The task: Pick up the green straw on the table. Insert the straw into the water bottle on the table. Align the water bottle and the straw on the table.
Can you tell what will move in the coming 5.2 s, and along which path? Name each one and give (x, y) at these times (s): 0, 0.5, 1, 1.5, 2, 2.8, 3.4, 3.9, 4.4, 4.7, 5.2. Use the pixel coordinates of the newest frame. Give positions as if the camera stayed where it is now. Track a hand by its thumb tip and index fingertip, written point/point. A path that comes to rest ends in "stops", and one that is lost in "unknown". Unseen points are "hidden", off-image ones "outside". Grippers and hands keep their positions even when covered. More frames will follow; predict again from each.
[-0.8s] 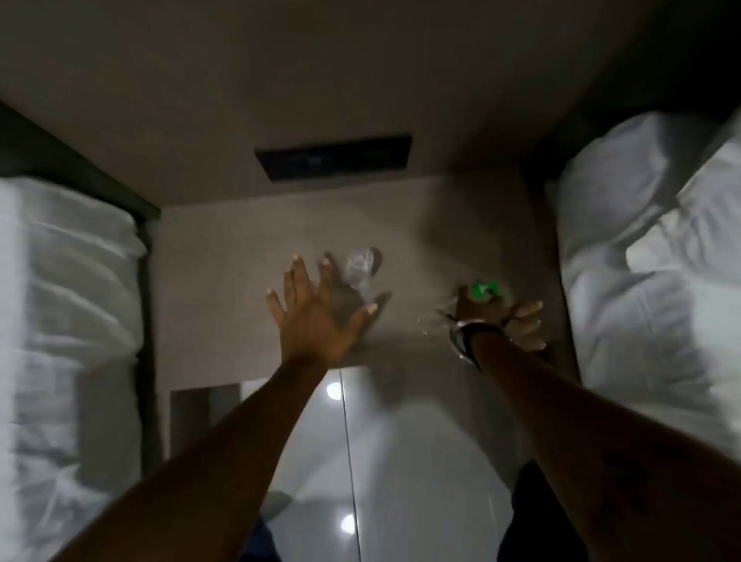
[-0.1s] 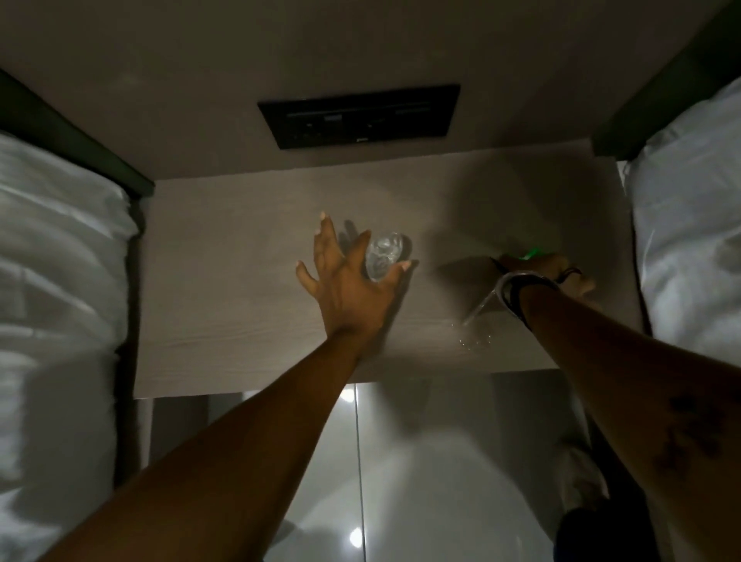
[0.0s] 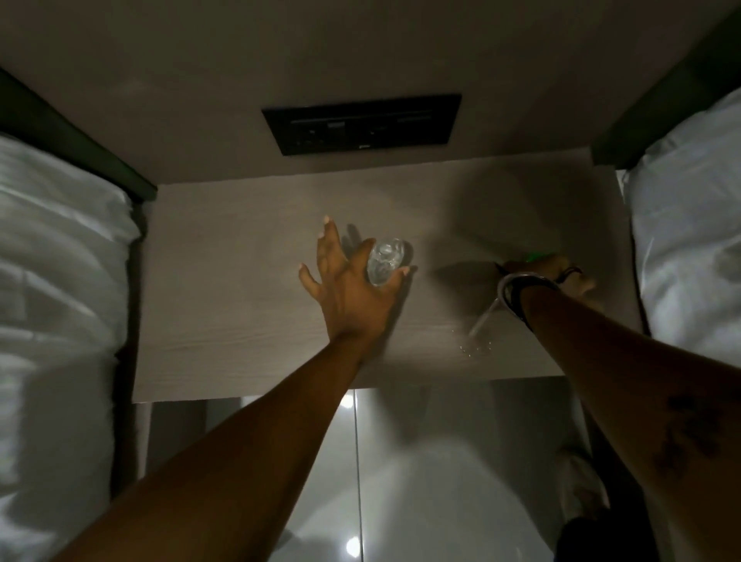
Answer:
green pump top with clear straw: (533, 260) (484, 133) (414, 182) (391, 244) (390, 244) (384, 244) (392, 242) (392, 241) (395, 246) (390, 242) (395, 239)
left hand: (409, 266)/(377, 240) (410, 265)/(382, 245) (405, 266)/(380, 243) (396, 269)/(377, 241) (394, 269)/(378, 244) (397, 268)/(383, 251) (398, 269)/(382, 244) (401, 269)/(381, 244) (404, 269)/(386, 237) (402, 269)/(392, 257) (403, 273)/(390, 249)
right hand: (501, 262)/(541, 277) (457, 140)/(464, 174) (398, 203)/(414, 182) (380, 262)/(384, 228) (371, 265)/(393, 228) (359, 265)/(382, 226) (366, 264)/(394, 230) (366, 264)/(391, 214) (379, 260)/(385, 232) (374, 253)/(392, 238) (368, 252)/(398, 239)

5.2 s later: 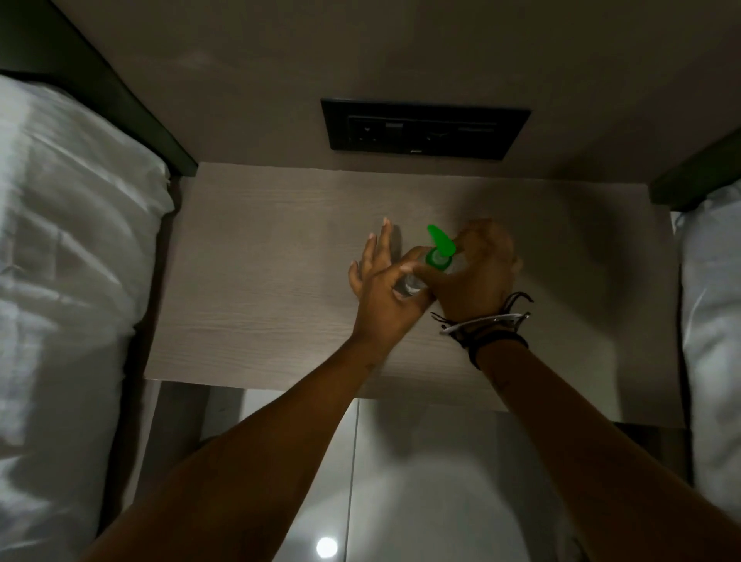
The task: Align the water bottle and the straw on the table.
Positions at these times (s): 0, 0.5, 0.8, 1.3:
left hand: (443, 287)/(431, 260) (440, 283)/(429, 236) stops
right hand: (411, 260)/(443, 251) (419, 265)/(432, 241) (424, 268)/(429, 240) (436, 261)/(438, 219)

